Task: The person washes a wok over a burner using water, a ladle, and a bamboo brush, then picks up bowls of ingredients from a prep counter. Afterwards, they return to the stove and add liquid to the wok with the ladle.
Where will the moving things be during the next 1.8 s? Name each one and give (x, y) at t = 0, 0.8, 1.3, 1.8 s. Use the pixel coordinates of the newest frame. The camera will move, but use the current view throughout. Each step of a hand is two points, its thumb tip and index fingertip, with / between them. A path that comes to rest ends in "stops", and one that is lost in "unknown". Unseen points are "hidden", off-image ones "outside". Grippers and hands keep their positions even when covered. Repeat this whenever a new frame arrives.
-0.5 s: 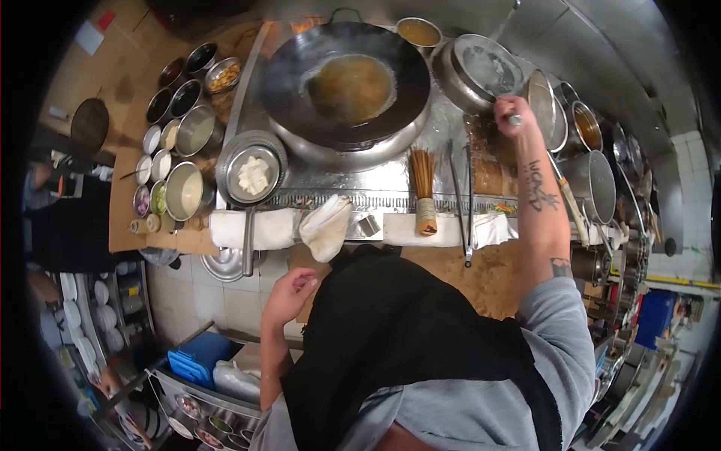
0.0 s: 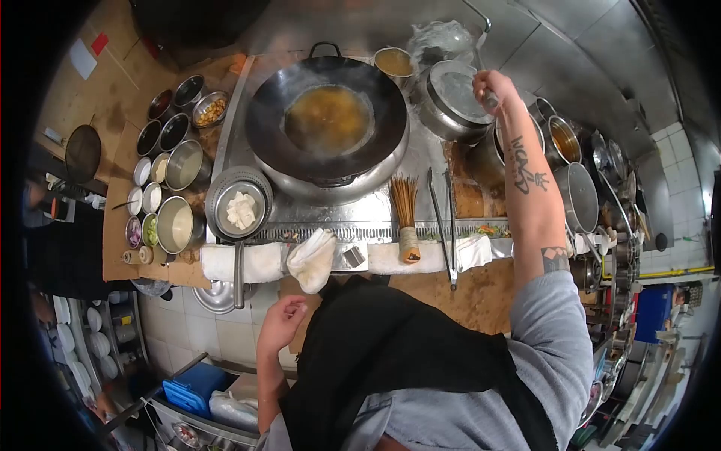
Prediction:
long-handled steel ladle: (471, 65) (425, 125) (354, 178) (440, 192)
left hand: (305, 308)/(303, 302) (316, 301)/(313, 296) (312, 303)/(311, 298) (321, 299)/(323, 294)
right hand: (477, 77)/(478, 80) (433, 220)/(440, 195) (408, 234)/(395, 225) (510, 273)/(479, 248)

